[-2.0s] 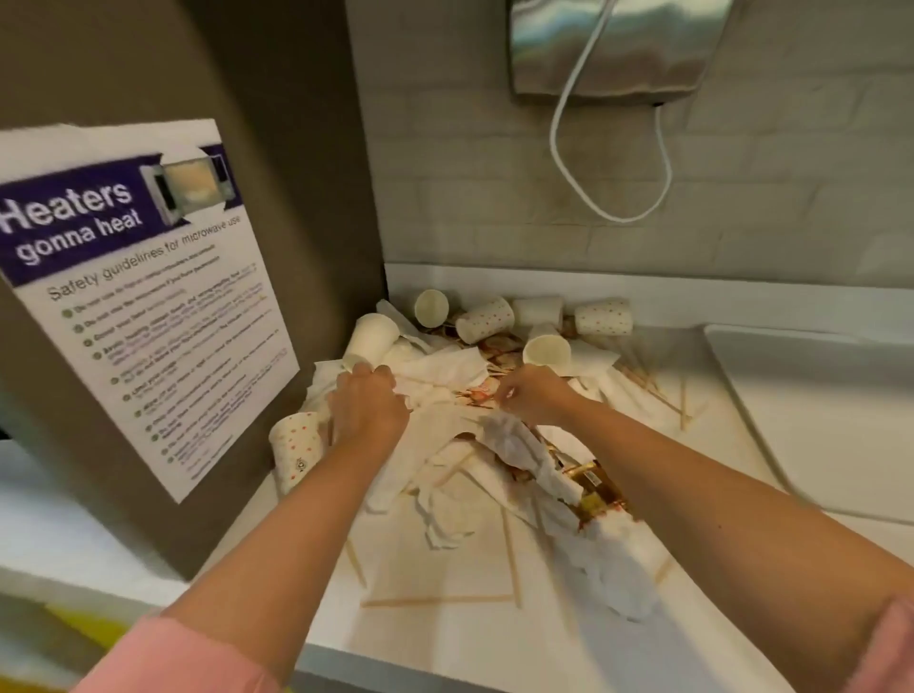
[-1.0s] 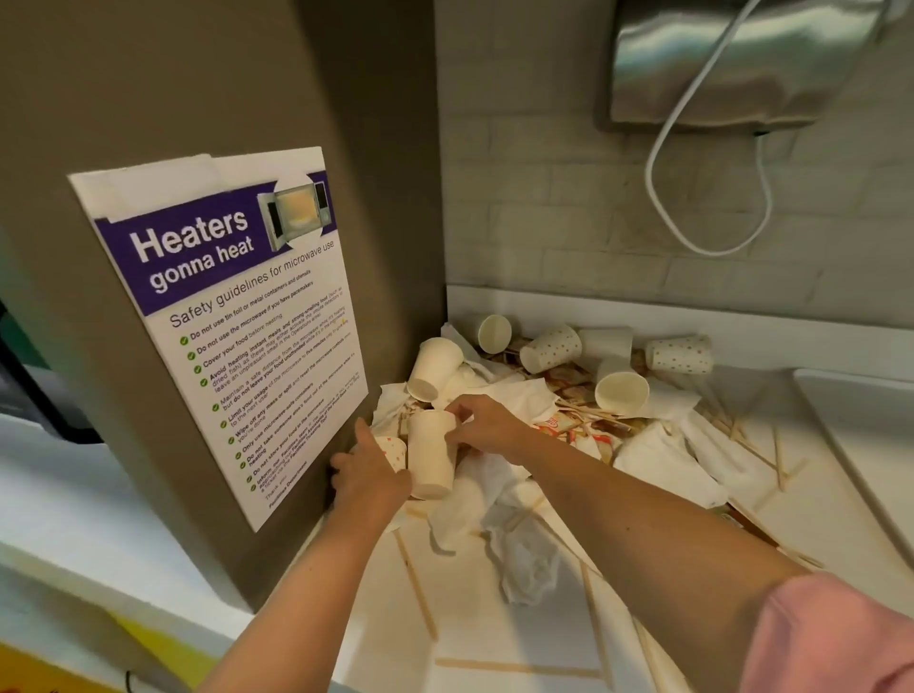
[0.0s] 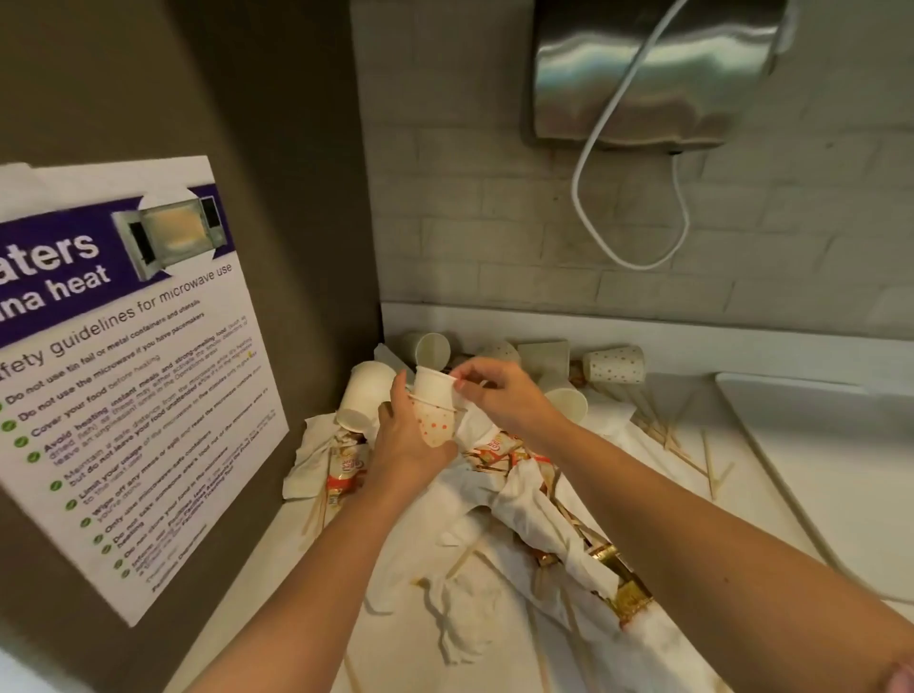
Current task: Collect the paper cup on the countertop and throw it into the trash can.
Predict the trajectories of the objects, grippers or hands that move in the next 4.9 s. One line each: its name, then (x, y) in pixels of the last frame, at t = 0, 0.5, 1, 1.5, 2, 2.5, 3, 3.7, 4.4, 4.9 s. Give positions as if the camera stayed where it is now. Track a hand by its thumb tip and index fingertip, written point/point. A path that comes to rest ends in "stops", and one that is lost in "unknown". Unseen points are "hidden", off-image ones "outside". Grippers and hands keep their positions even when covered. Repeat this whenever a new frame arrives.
orange-dotted paper cup: (431, 426) (479, 407) (496, 396) (501, 390) (526, 387) (533, 388) (538, 388) (553, 393) (644, 465) outside
white paper cup: (436, 390) (481, 383) (497, 375) (501, 376) (528, 374) (534, 376) (539, 376) (551, 372) (649, 406) outside
white paper cup: (563, 402) (563, 402) (566, 404) (535, 337) (532, 362) (540, 364) (546, 364) (557, 361) (654, 396) outside
orange-dotted paper cup: (614, 367) (614, 367) (614, 367) (614, 367) (614, 367) (609, 365) (607, 363) (553, 347) (649, 387) outside
left hand: (459, 439)/(402, 368) (492, 426)/(463, 355) (508, 415)/(478, 345) (510, 412)/(480, 338) (537, 406)/(512, 324) (545, 407)/(520, 333) (551, 407)/(520, 331) (577, 415)/(530, 332) (668, 449)/(623, 367) outside/(909, 550)
right hand: (455, 382)/(445, 383) (528, 367)/(512, 355) (568, 387)/(549, 377) (566, 316)/(554, 303) (543, 358)/(521, 347) (629, 362)/(638, 345) (635, 350)/(633, 358) (578, 328)/(558, 330) (639, 406)/(646, 387) outside

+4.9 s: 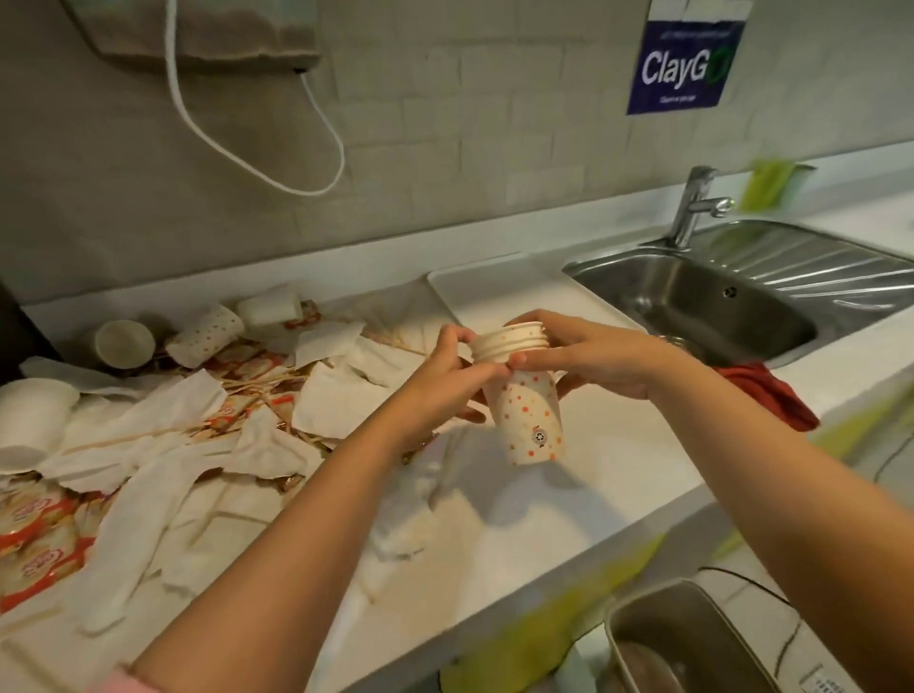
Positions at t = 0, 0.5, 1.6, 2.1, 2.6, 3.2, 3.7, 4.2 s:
orange-dotted paper cup: (526, 417) (840, 604) outside outside hidden hidden hidden hidden
white paper cup: (513, 354) (790, 526) hidden hidden hidden hidden hidden hidden
white paper cup: (511, 344) (786, 512) hidden hidden hidden hidden hidden hidden
orange-dotted paper cup: (510, 334) (782, 499) hidden hidden hidden hidden hidden hidden
white paper cup: (29, 423) (29, 423) (29, 423) (29, 423) (29, 423) (29, 423) (35, 396) (53, 390)
left hand: (507, 366)/(486, 345) (818, 567)/(766, 517) (695, 634)/(685, 601) (636, 516)/(652, 509) (358, 436)/(366, 428) (100, 418)/(99, 401) (72, 411)/outside (85, 413)/(10, 406)
right hand: (510, 361)/(499, 339) (831, 571)/(753, 510) (731, 660)/(709, 625) (661, 574)/(664, 561) (391, 468)/(396, 463) (230, 441)/(235, 429) (226, 389)/(230, 384) (219, 347)/(225, 353)

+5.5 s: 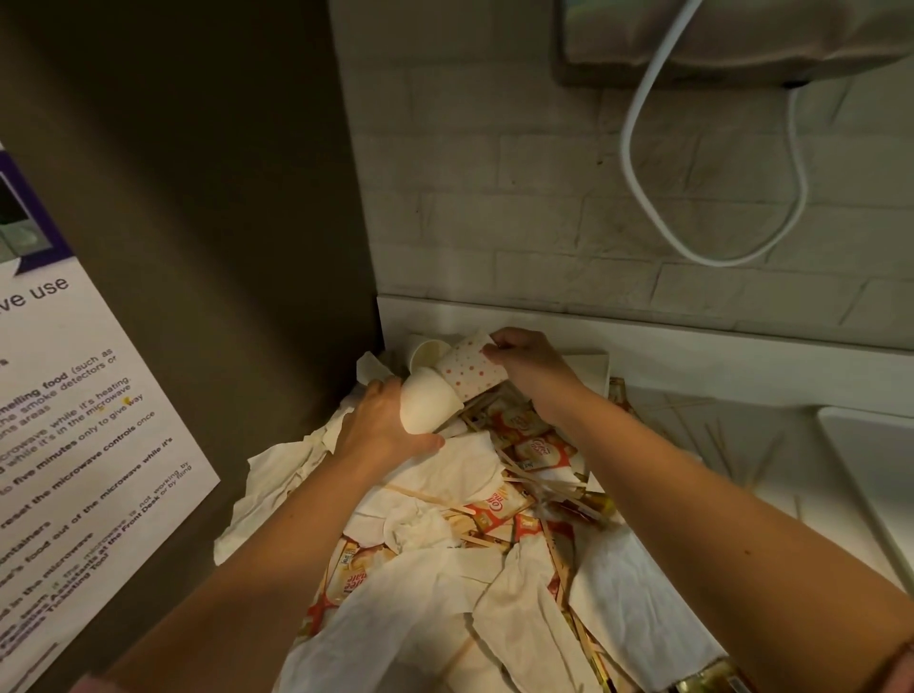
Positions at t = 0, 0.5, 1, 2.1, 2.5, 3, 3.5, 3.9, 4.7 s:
white paper cup: (427, 402) (430, 396) (422, 402) (403, 404) (380, 399) (361, 401) (354, 407) (365, 403) (353, 444)
orange-dotted paper cup: (473, 367) (447, 378) (434, 384) (418, 388) (391, 381) (374, 386) (369, 394) (379, 387) (365, 414)
white paper cup: (586, 373) (586, 373) (569, 375) (438, 365) (398, 365) (384, 375) (379, 380) (389, 373) (373, 395)
white paper cup: (427, 354) (427, 354) (427, 354) (427, 354) (427, 354) (426, 369) (416, 349) (414, 337) (387, 374)
left hand: (445, 442)/(404, 383) (462, 416)/(412, 365) (448, 425)/(403, 379) (426, 424)/(382, 380) (406, 417)/(361, 380) (385, 418)/(341, 379) (378, 428)/(334, 382) (390, 424)/(344, 380) (411, 461)/(354, 404)
right hand: (486, 346)/(475, 343) (445, 362)/(432, 363) (590, 375)/(625, 349) (452, 344)/(447, 330) (404, 372)/(389, 356) (412, 337)/(410, 351) (419, 337)/(408, 334) (428, 325)/(407, 299) (369, 400)/(351, 368)

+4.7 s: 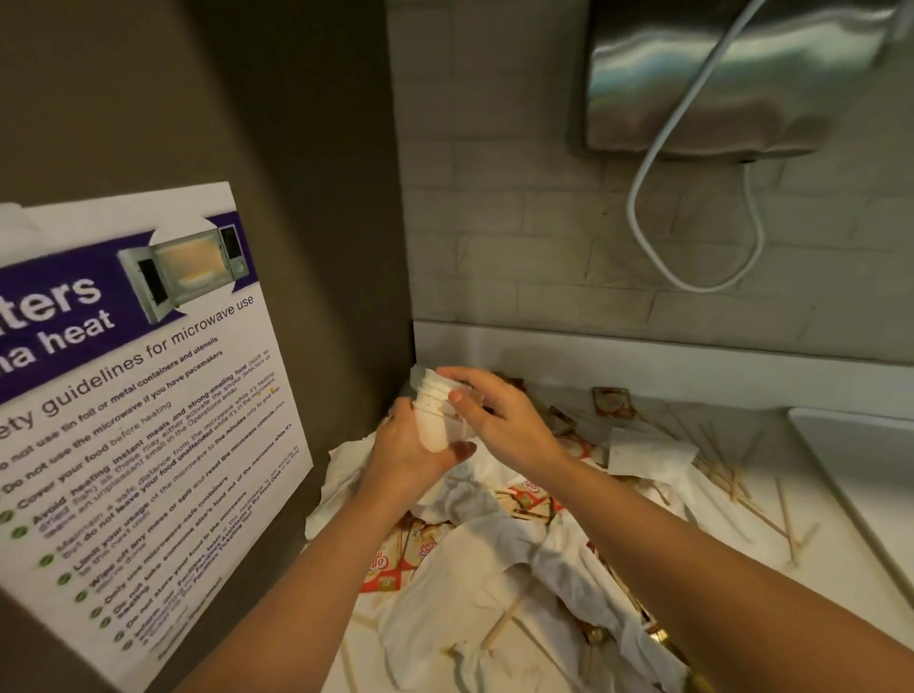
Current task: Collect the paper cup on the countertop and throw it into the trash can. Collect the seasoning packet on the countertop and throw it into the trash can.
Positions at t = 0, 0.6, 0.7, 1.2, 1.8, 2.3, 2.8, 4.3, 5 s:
white paper cup: (437, 426) (546, 531) (581, 561) outside hidden hidden hidden hidden hidden
orange-dotted paper cup: (438, 406) (552, 446) (589, 468) outside hidden outside hidden hidden hidden
white paper cup: (440, 393) (554, 430) (591, 451) outside hidden outside hidden hidden hidden
white paper cup: (441, 380) (556, 417) (594, 435) outside hidden outside hidden hidden hidden
red and gold creamer packet strip: hidden (737, 656) (737, 656) (737, 656) (737, 656) (737, 656) (737, 656) (691, 657) (672, 620)
left hand: (476, 443)/(423, 402) (587, 500)/(524, 390) (619, 524)/(564, 409) outside unknown
right hand: (452, 389)/(434, 367) (545, 481)/(576, 408) (581, 503)/(606, 426) outside unknown

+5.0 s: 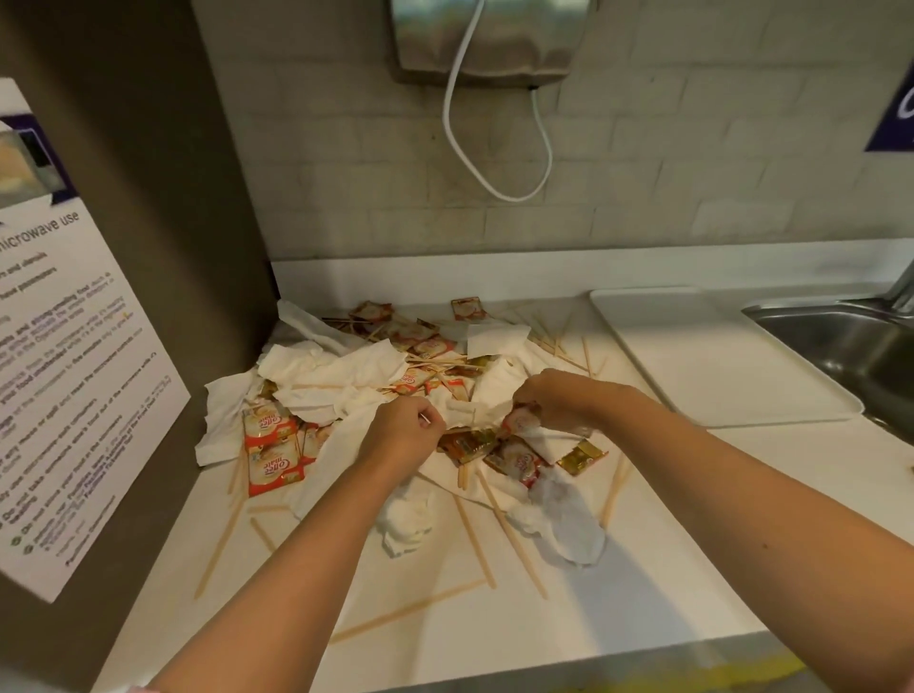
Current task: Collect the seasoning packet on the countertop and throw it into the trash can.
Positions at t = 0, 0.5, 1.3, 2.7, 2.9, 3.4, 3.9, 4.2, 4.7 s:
red and gold creamer packet strip: (517, 436) (503, 358) (396, 374) (362, 343) (370, 349) (350, 357) (326, 369) (322, 371) (337, 375)
red and gold creamer packet strip: hidden hidden hidden (405, 332) (392, 341) (359, 352) (336, 363) (329, 365) (339, 371)
single red and gold creamer packet: hidden hidden hidden hidden hidden hidden (407, 378) (428, 336) (366, 344)
left hand: (437, 418)/(441, 423) (439, 363)/(454, 387) (387, 365)/(394, 359) (360, 339)/(384, 324) (367, 309)/(394, 321) (351, 333)/(351, 329) (325, 344)/(321, 340) (320, 348)/(316, 341) (324, 360)/(309, 335)
right hand: (534, 406)/(513, 407) (504, 333)/(491, 316) (449, 389)/(460, 388) (400, 288)/(400, 283) (393, 297)/(395, 294) (420, 364)/(426, 368) (420, 368)/(425, 366) (426, 305)/(421, 317) (361, 324)/(356, 327)

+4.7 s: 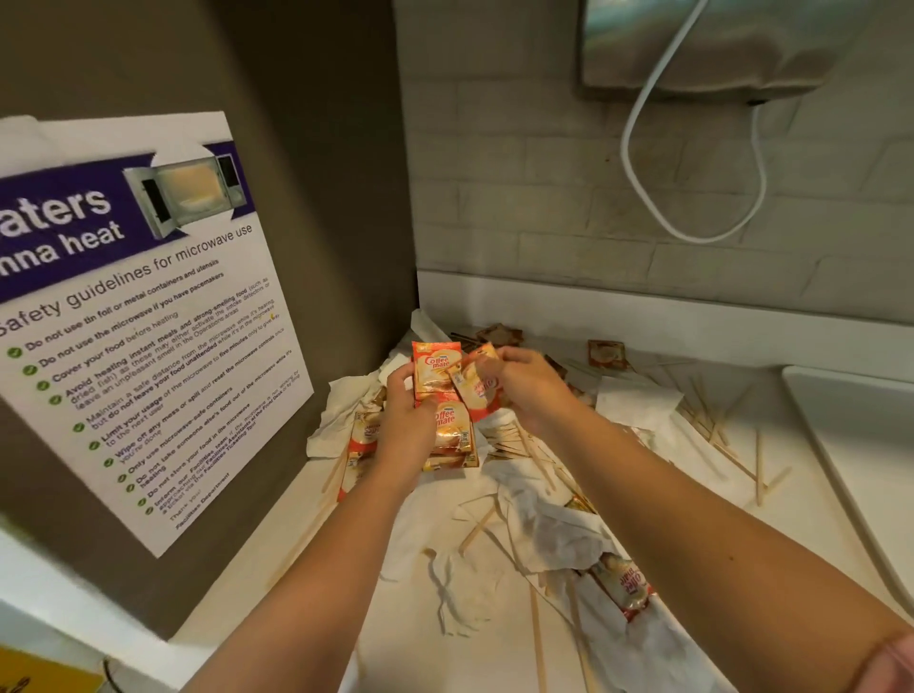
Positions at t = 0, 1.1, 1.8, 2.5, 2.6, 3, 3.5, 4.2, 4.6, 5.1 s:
red and gold creamer packet strip: (440, 409) (469, 426) (458, 418) (526, 446) (557, 463) (773, 561) outside outside outside outside
red and gold creamer packet strip: (443, 404) (466, 419) (456, 411) (528, 439) (559, 455) (774, 550) outside outside outside outside
single red and gold creamer packet: (477, 381) (474, 418) (463, 410) (534, 445) (564, 463) (800, 574) outside outside hidden hidden
red and gold creamer packet strip: (361, 446) (363, 433) (404, 411) (494, 430) (524, 443) (736, 529) outside outside outside outside
left hand: (431, 390)/(422, 361) (370, 443)/(354, 428) (398, 396)/(393, 383) (513, 435)/(499, 413) (544, 451)/(532, 428) (763, 553)/(742, 510) outside outside outside outside
right hand: (476, 360)/(471, 361) (469, 410)/(476, 400) (456, 400)/(451, 399) (531, 431)/(524, 435) (564, 449)/(557, 453) (798, 556)/(785, 550) outside outside outside outside

